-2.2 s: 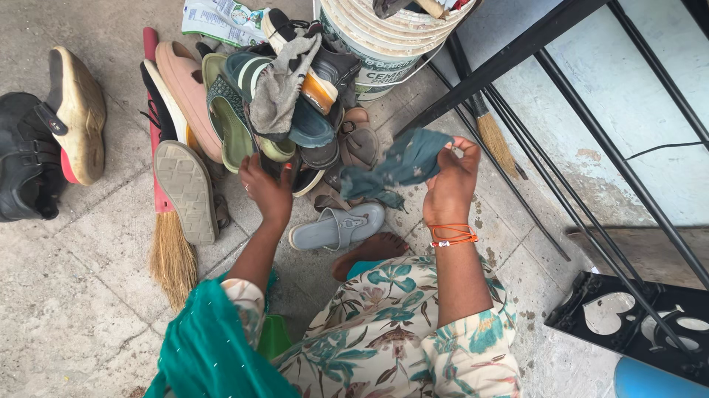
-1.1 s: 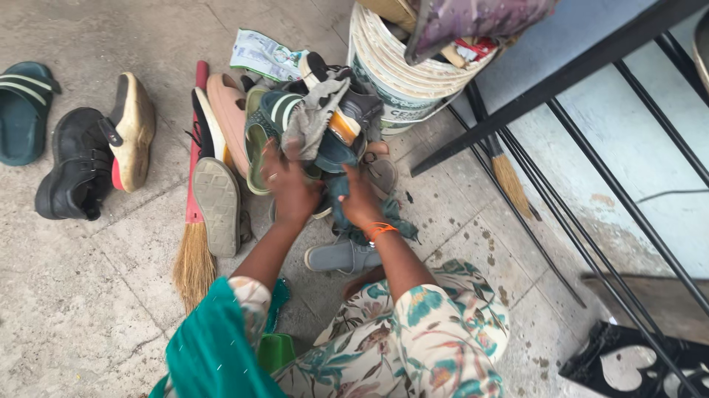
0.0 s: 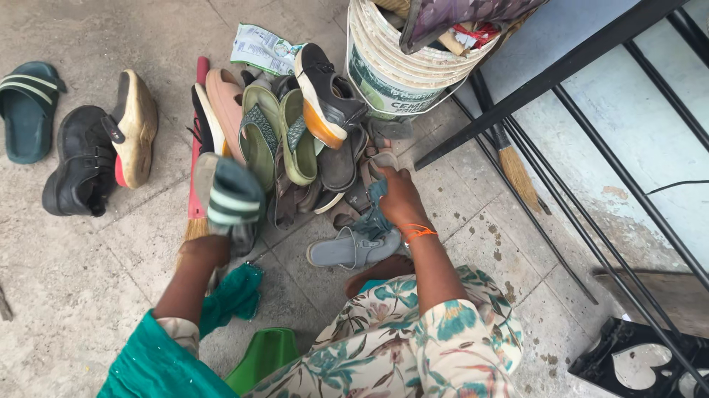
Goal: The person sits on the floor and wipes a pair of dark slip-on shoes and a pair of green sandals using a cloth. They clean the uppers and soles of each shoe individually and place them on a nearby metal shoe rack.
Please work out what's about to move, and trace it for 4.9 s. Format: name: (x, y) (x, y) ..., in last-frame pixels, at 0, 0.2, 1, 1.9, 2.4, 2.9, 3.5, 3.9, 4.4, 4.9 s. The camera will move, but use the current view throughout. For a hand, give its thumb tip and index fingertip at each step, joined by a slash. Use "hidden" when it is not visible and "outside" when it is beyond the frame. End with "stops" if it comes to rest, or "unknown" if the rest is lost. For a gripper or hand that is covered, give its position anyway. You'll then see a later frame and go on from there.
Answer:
dark teal cloth: (374, 212) (376, 209) (424, 198) (413, 192) (412, 199) (418, 201) (423, 205) (432, 202) (453, 190) (440, 198)
teal slide with white stripes: (235, 199) (236, 214) (253, 216) stops
grey sock: (240, 237) (256, 279) stops
green flip-flop with woven strap: (297, 137) (297, 137) (302, 123) (288, 187) stops
black sneaker with orange heel: (327, 94) (327, 94) (327, 94) (327, 94) (327, 94) (339, 106) (356, 151) (338, 163) (303, 211) (303, 211)
grey strapped sandal: (339, 160) (339, 160) (339, 160) (327, 137) (352, 142) (381, 160) (390, 188) stops
left hand: (228, 248)/(227, 241) (275, 180)/(262, 183) (304, 160)/(270, 158) (351, 200)/(324, 159) (336, 176)/(325, 151) (339, 188)/(341, 175) (369, 229)/(366, 220) (344, 224)/(343, 212) (337, 286)/(344, 248) (126, 271)/(82, 257)
right hand: (385, 198)/(381, 167) (388, 197)/(388, 167) (444, 177)/(454, 150) (433, 180)/(437, 153) (429, 188)/(430, 163) (431, 190)/(430, 166) (436, 195)/(434, 173) (447, 190)/(445, 166) (486, 180)/(487, 163) unknown

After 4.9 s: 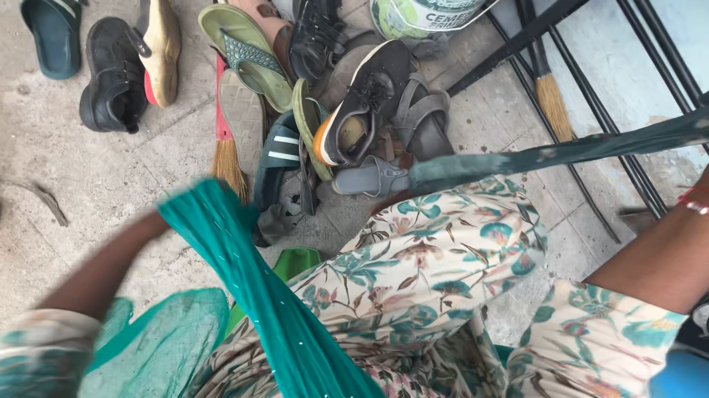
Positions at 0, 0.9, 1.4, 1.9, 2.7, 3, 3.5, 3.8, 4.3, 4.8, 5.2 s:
dark teal cloth: (490, 134) (462, 144) (463, 138) (491, 125) (494, 115) (584, 108) (633, 160) (647, 185) (642, 191) (599, 234) (604, 258)
dark slip-on shoe with cream sole: (373, 95) (373, 95) (373, 95) (373, 95) (394, 73) (464, 53) outside outside outside outside outside
black sneaker with orange heel: (363, 105) (387, 76) (402, 133) (371, 155) (488, 131) stops
sandal with brown sole: (349, 64) (349, 64) (349, 64) (349, 64) (359, 67) (371, 56) stops
left hand: (177, 189)/(140, 169) (380, 134)/(351, 92) (380, 181)/(378, 171) (347, 203)/(336, 189) (362, 115)/(359, 112) (421, 64)/(420, 53) (602, 129)/(613, 131) (620, 174)/(643, 170) (625, 177)/(639, 178) (629, 174)/(634, 175) (633, 215)/(638, 217)

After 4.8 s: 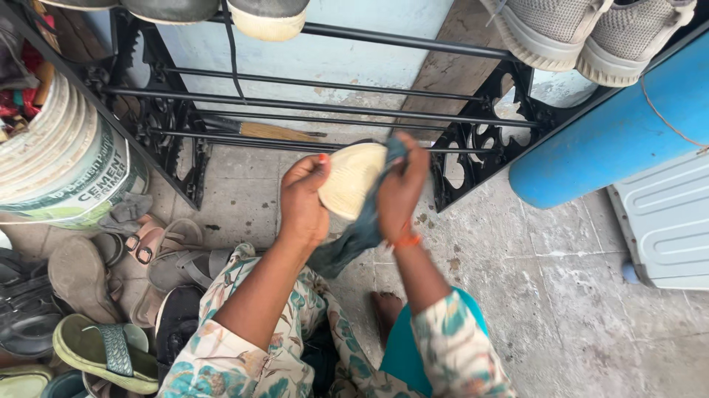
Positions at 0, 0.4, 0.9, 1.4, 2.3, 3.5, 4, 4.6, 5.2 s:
dark teal cloth: (371, 216) (394, 223) (428, 152) (391, 191) (360, 246) (324, 186) (390, 224) (310, 193) (319, 192)
dark slip-on shoe with cream sole: (357, 180) (379, 201) (372, 196) (360, 199) (326, 230) (351, 189) (279, 162) (318, 179) (320, 190)
left hand: (331, 167)/(335, 163) (367, 188)/(371, 184) (333, 172)/(344, 171) (332, 175)/(338, 174) (321, 188)/(330, 182) (299, 146)/(318, 152) (249, 126)/(252, 132) (271, 137)/(296, 149) (289, 144)/(300, 165)
right hand: (396, 165)/(395, 142) (421, 161)/(424, 134) (429, 161)/(433, 135) (402, 167)/(394, 146) (336, 230)/(328, 202) (321, 179)/(318, 144) (415, 183)/(414, 160) (324, 212)/(312, 179) (338, 212)/(338, 186)

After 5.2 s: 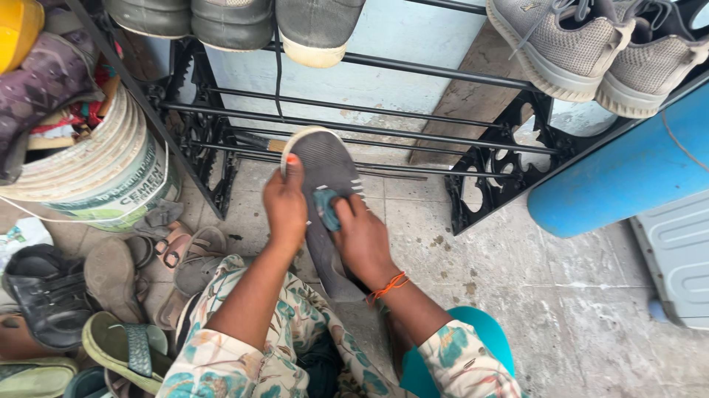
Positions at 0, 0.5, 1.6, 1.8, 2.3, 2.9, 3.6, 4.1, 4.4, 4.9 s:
dark teal cloth: (327, 207) (346, 201) (375, 170) (313, 208) (322, 216) (361, 198) (345, 221) (350, 202) (356, 229) (376, 202)
dark slip-on shoe with cream sole: (328, 205) (316, 199) (363, 232) (318, 198) (334, 216) (332, 214) (331, 208) (348, 214) (309, 190) (333, 193)
left hand: (299, 162)/(309, 181) (292, 157)/(296, 172) (347, 178)/(341, 194) (294, 154)/(297, 172) (308, 170)/(312, 187) (303, 166)/(309, 178) (299, 163)/(308, 174) (320, 167)/(326, 179) (267, 155)/(282, 168) (350, 194)/(304, 152)
right hand: (345, 226)/(345, 201) (357, 216)/(359, 178) (371, 186)/(377, 161) (333, 226)/(323, 200) (332, 226)/(333, 204) (368, 212)/(369, 184) (355, 229)/(350, 208) (353, 222)/(345, 188) (352, 242)/(357, 209) (384, 206)/(383, 181)

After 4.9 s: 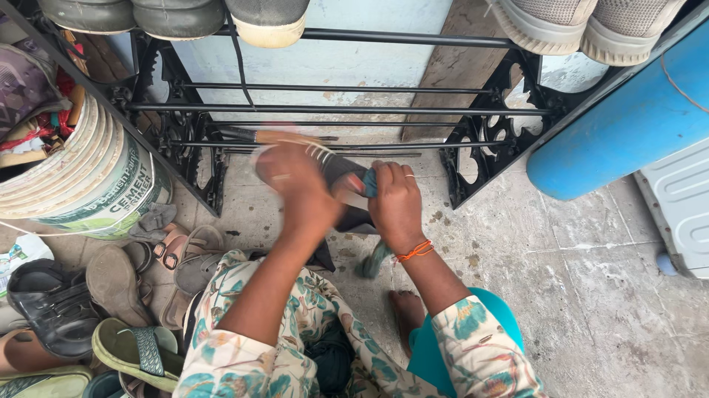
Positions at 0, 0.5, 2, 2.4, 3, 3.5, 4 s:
dark teal cloth: (371, 188) (354, 194) (350, 255) (360, 242) (366, 242) (374, 219) (354, 181)
dark slip-on shoe with cream sole: (327, 182) (301, 181) (308, 187) (299, 182) (317, 198) (329, 210) (349, 201)
left hand: (344, 182)/(293, 143) (321, 175)/(323, 146) (331, 184)/(324, 172) (327, 188)/(319, 174) (334, 181)/(329, 168) (357, 175)/(373, 191) (331, 164)/(343, 170)
right hand: (380, 192)/(376, 166) (353, 202)/(353, 173) (354, 204)/(362, 205) (346, 202)/(359, 182) (386, 194)/(383, 170) (363, 171)/(364, 153) (354, 186)/(373, 158)

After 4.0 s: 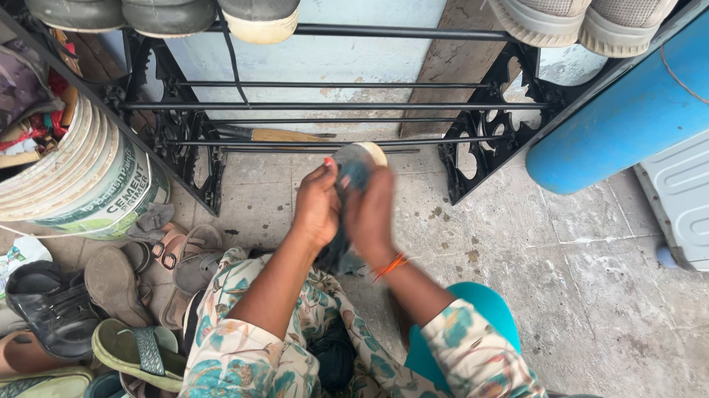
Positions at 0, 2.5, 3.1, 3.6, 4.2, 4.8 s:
dark teal cloth: (352, 179) outside (341, 183) (334, 190) (378, 205) (385, 223)
dark slip-on shoe with cream sole: (348, 199) (358, 193) (328, 210) (344, 202) (347, 208) (323, 189)
left hand: (329, 163)/(341, 168) (381, 197)/(364, 206) (332, 173)/(340, 180) (336, 176)/(337, 180) (338, 171)/(341, 172) (367, 212)/(366, 201)
right hand: (352, 184)/(371, 156) outside/(706, 388) (349, 191)/(349, 161) (354, 203)/(345, 176) (392, 180)/(393, 159) (387, 185)/(382, 171)

